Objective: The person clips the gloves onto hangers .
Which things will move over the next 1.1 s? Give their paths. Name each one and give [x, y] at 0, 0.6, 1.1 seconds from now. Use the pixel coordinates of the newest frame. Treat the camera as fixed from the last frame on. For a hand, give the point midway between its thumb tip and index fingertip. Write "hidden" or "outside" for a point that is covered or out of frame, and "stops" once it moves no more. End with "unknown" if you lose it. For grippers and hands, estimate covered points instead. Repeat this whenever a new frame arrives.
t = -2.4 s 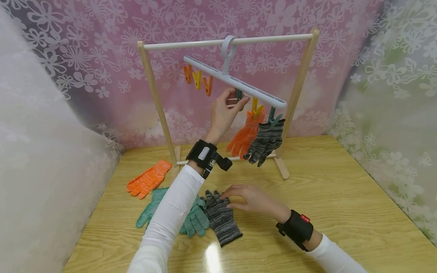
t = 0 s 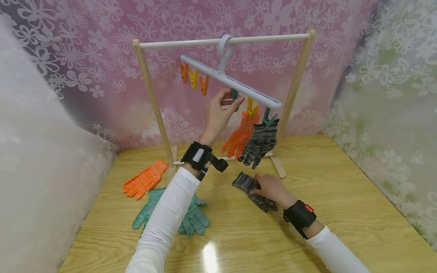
right hand: [256, 188] [247, 177] [247, 177]

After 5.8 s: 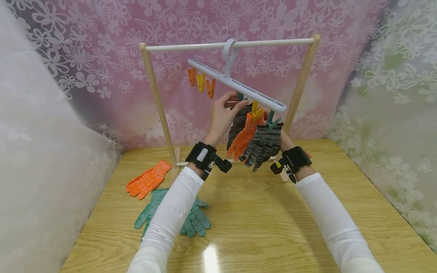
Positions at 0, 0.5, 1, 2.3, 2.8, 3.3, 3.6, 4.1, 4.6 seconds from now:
gray striped knit glove: hidden [238, 122] [237, 121] [232, 112] stops
green knit glove: [195, 217] [195, 217] [195, 217] [195, 217] [195, 217] [195, 217] [195, 217] [187, 210] [193, 207]
white hanger with colored clips: [234, 83] [233, 82] [230, 80] [230, 80] [230, 80] [229, 80] [228, 80] [226, 80] [220, 82]
left hand: [247, 99] [245, 104] [241, 116] [221, 144] [208, 148] [192, 159] [186, 172] [196, 201] [201, 202]

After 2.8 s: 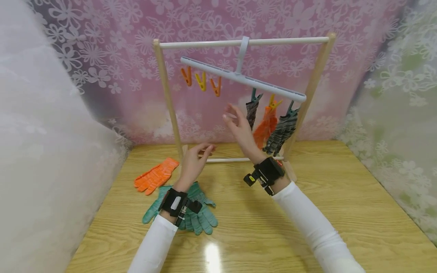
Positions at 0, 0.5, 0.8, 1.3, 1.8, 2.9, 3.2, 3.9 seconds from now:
green knit glove: [201, 212] [201, 212] [201, 212] [197, 208] [203, 205] [209, 203] [210, 202] [210, 186]
white hanger with colored clips: [240, 78] [240, 78] [239, 78] [237, 79] [232, 80] [236, 82] stops
left hand: [217, 147] [201, 157] [195, 170] [203, 199] [209, 200] [208, 184] [208, 186] [212, 166]
right hand: [229, 110] [220, 87] [218, 86] [214, 89] [217, 92] [230, 95] stops

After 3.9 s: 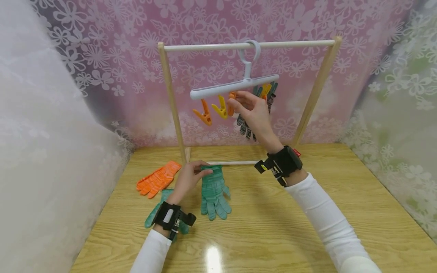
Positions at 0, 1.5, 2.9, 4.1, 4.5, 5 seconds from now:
green knit glove: [215, 191] [233, 142] [232, 132] [238, 132] [230, 140] [230, 140]
left hand: [215, 169] [229, 125] [228, 112] [232, 116] [233, 122] [232, 124]
right hand: [235, 98] [233, 96] [236, 97] [240, 100] [245, 99] [225, 106]

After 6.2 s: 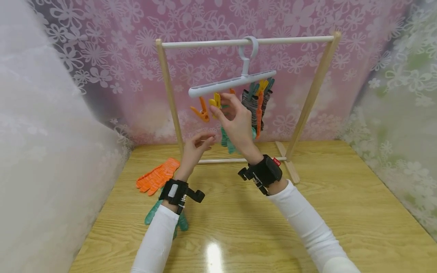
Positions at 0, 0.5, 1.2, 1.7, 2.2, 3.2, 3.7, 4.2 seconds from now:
green knit glove: [160, 210] [160, 210] [160, 210] [174, 213] [175, 216] [204, 212] [212, 203] [212, 202]
left hand: [217, 136] [203, 147] [185, 180] [179, 201] [180, 205] [209, 203] [215, 194] [218, 192]

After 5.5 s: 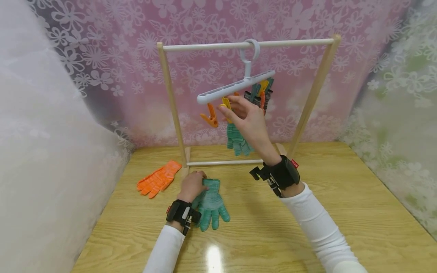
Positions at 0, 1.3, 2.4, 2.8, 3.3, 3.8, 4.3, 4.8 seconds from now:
green knit glove: [212, 204] [215, 179] [223, 160] [227, 156] [229, 148] [230, 146] stops
left hand: [210, 183] [218, 161] [221, 146] [226, 136] [225, 126] [223, 123] [223, 120] [226, 124]

